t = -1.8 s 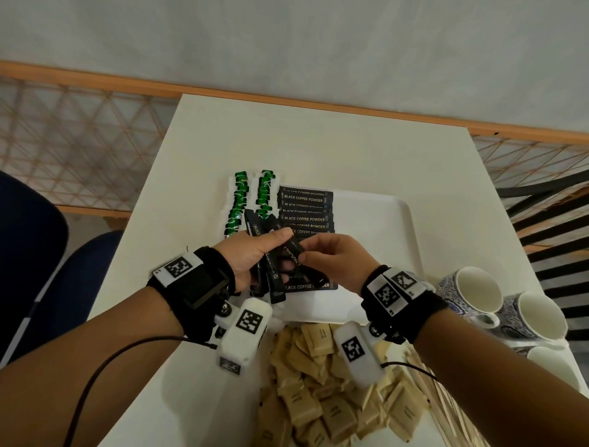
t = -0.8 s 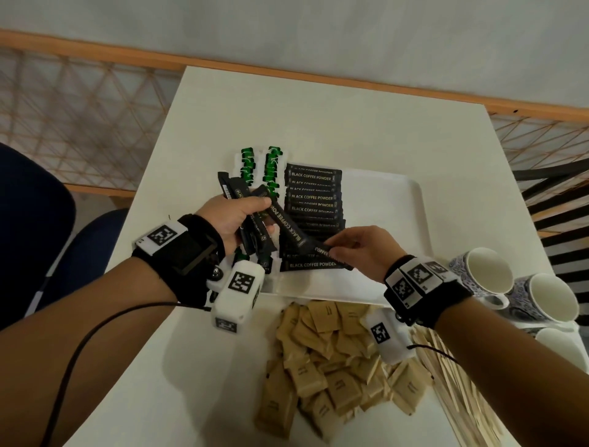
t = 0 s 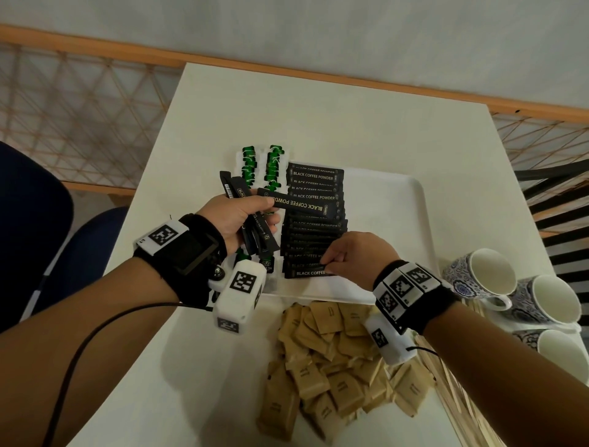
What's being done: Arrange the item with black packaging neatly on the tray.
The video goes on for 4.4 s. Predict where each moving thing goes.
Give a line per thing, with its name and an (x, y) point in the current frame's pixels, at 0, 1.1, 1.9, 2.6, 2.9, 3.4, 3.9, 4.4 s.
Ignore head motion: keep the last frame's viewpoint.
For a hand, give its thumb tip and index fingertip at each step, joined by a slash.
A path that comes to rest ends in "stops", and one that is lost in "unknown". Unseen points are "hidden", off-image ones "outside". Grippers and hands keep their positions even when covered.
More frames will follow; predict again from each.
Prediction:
bunch of black coffee sticks: (250, 219) (263, 232) (270, 228) (260, 230) (258, 231) (272, 236) (257, 229) (251, 232)
black coffee stick: (299, 205) (314, 222) (320, 235) (310, 275) (310, 274) (314, 280) (314, 280) hidden
black coffee stick: hidden hidden hidden hidden (285, 231) (310, 234) (309, 231) (316, 279)
left hand: (273, 202)/(275, 202) (287, 217)/(289, 214) (300, 239)/(300, 230) (267, 202)/(284, 207) (278, 217)/(285, 215) (299, 225)/(309, 217) (293, 226)/(295, 220) (277, 203)/(278, 208)
right hand: (326, 263)/(319, 262) (346, 214)/(340, 217) (345, 228)/(340, 218) (324, 273)/(326, 271) (321, 271)/(326, 267) (318, 228)/(304, 242) (326, 232)/(322, 232) (338, 277)/(333, 272)

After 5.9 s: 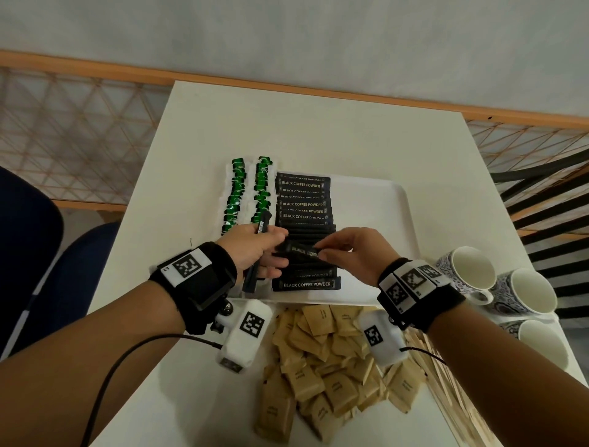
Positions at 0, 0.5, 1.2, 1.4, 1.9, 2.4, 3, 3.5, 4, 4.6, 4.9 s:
black coffee stick: (302, 250) (299, 290) (307, 294) (307, 294) (307, 294) hidden hidden hidden hidden hidden hidden
black coffee stick: hidden (244, 243) (304, 260) (309, 260) (307, 282) (317, 286) (316, 269) (291, 290) (311, 295) stops
left hand: (285, 235)/(287, 235) (252, 220)/(270, 222) (290, 245)/(294, 242) (289, 247)/(294, 249) (283, 260)/(281, 247) (306, 283)/(313, 278) (294, 260)/(297, 248) (277, 253)/(279, 244) (287, 258)/(293, 252) (312, 265)/(324, 244) (309, 280)/(323, 253)
right hand: (319, 253)/(314, 251) (312, 286)/(312, 284) (319, 264)/(312, 259) (333, 268)/(329, 264) (338, 280)/(329, 276) (332, 265)/(332, 243) (331, 274)/(318, 267) (302, 287)/(297, 284) (342, 264)/(328, 257) (348, 272)/(345, 245) (343, 276)/(342, 247)

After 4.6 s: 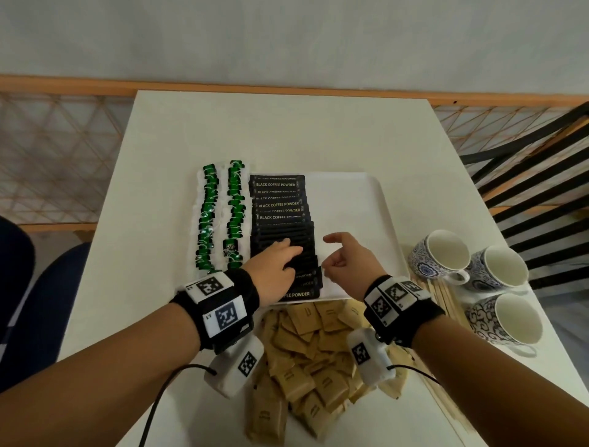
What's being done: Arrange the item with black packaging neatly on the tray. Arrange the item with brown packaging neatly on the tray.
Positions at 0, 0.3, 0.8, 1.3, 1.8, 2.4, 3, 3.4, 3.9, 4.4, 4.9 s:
pile of brown paper packets: (311, 365) (311, 365) (311, 365) (311, 365) (311, 365) (311, 365) (311, 365) (311, 365) (316, 358) (317, 354) (317, 353)
left hand: (291, 265)/(302, 242) (290, 280)/(302, 252) (299, 274)/(295, 234) (298, 254)/(292, 216) (299, 253)/(296, 216) (291, 286)/(291, 271) (292, 287)/(284, 283) (290, 287)/(284, 282) (289, 421)/(287, 326) (293, 426)/(295, 322) (287, 380)/(298, 343)
right hand: (328, 267)/(323, 241) (324, 272)/(321, 243) (331, 259)/(326, 231) (320, 236)/(320, 208) (323, 230)/(320, 203) (329, 281)/(324, 253) (328, 279)/(323, 255) (331, 279)/(323, 257) (377, 354)/(374, 310) (379, 354)/(377, 325) (388, 361)/(387, 347)

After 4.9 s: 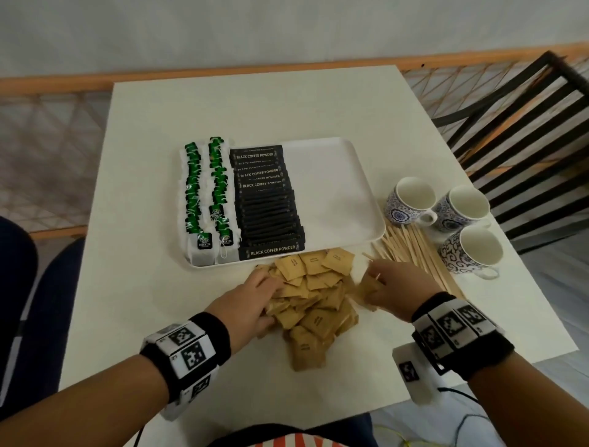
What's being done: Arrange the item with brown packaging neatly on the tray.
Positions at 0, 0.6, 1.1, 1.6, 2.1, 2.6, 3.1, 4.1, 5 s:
pile of brown paper packets: (307, 302) (305, 308) (306, 311) (304, 320) (292, 317) stops
handful of brown paper packets: hidden hidden hidden (311, 261) (322, 249) (298, 221) (292, 196) (254, 160) (264, 164)
left hand: (278, 318)/(286, 287) (296, 292)/(294, 295) (311, 298)/(295, 260) (303, 268)/(304, 254) (301, 263)/(307, 258) (272, 211)/(289, 201) (299, 202)/(289, 185) (254, 163)/(246, 148) (265, 165)/(258, 152)
right hand: (367, 295)/(366, 283) (326, 285)/(319, 256) (327, 282)/(310, 253) (322, 267)/(306, 247) (332, 259)/(323, 239) (305, 220)/(296, 204) (295, 190)/(286, 173) (309, 140)/(301, 133) (296, 140)/(295, 132)

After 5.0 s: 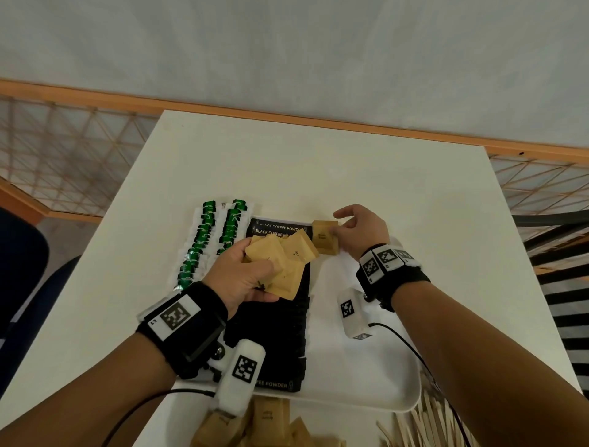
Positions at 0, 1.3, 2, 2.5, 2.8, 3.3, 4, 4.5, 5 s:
handful of brown paper packets: (280, 261) (281, 257) (279, 257) (279, 256) (278, 257) (281, 257) (268, 245) (266, 244) (271, 248)
brown paper packet: hidden (327, 238) (339, 225) (355, 224) (355, 237) (351, 238) (350, 228) stops
brown paper packet: hidden hidden hidden hidden hidden hidden (311, 252) (334, 250) (324, 248)
left hand: (280, 264)/(276, 243) (284, 256)/(279, 238) (284, 255)/(279, 238) (283, 254)/(278, 236) (282, 255)/(277, 237) (285, 255)/(282, 237) (276, 245)/(272, 230) (272, 246)/(268, 230) (277, 252)/(272, 234)
right hand: (333, 226)/(334, 215) (334, 244)/(332, 225) (353, 237)/(341, 225) (363, 216)/(360, 213) (361, 229)/(362, 227) (354, 230)/(364, 229) (314, 253)/(315, 245) (337, 245)/(336, 232) (328, 240)/(339, 229)

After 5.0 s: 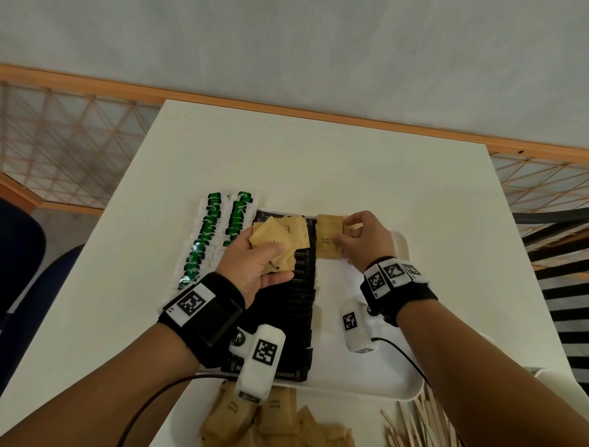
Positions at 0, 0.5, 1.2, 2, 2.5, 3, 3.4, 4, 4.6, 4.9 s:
handful of brown paper packets: (279, 241) (290, 247) (287, 244) (286, 245) (289, 247) (294, 249) (297, 250) (289, 250) (275, 239) (279, 243)
brown paper packet: hidden (311, 238) (354, 226) hidden hidden hidden hidden hidden hidden hidden
brown paper packet: hidden hidden hidden (300, 241) (364, 239) (356, 242) (355, 243) hidden hidden hidden
brown paper packet: hidden hidden hidden hidden hidden hidden hidden (318, 244) (333, 248) (329, 250)
left hand: (285, 244)/(279, 227) (299, 250)/(295, 232) (294, 247)/(293, 230) (298, 246)/(297, 228) (300, 250)/(295, 234) (306, 256)/(299, 237) (309, 254)/(301, 237) (304, 251)/(303, 235) (269, 243)/(276, 221) (274, 248)/(284, 226)
right hand: (334, 233)/(344, 223) (314, 236)/(313, 225) (355, 230)/(353, 229) (304, 248)/(305, 231) (372, 238)/(369, 231) (361, 237)/(364, 230) (360, 234)/(371, 227) (327, 240)/(329, 238) (342, 242)/(344, 242) (338, 241)/(342, 241)

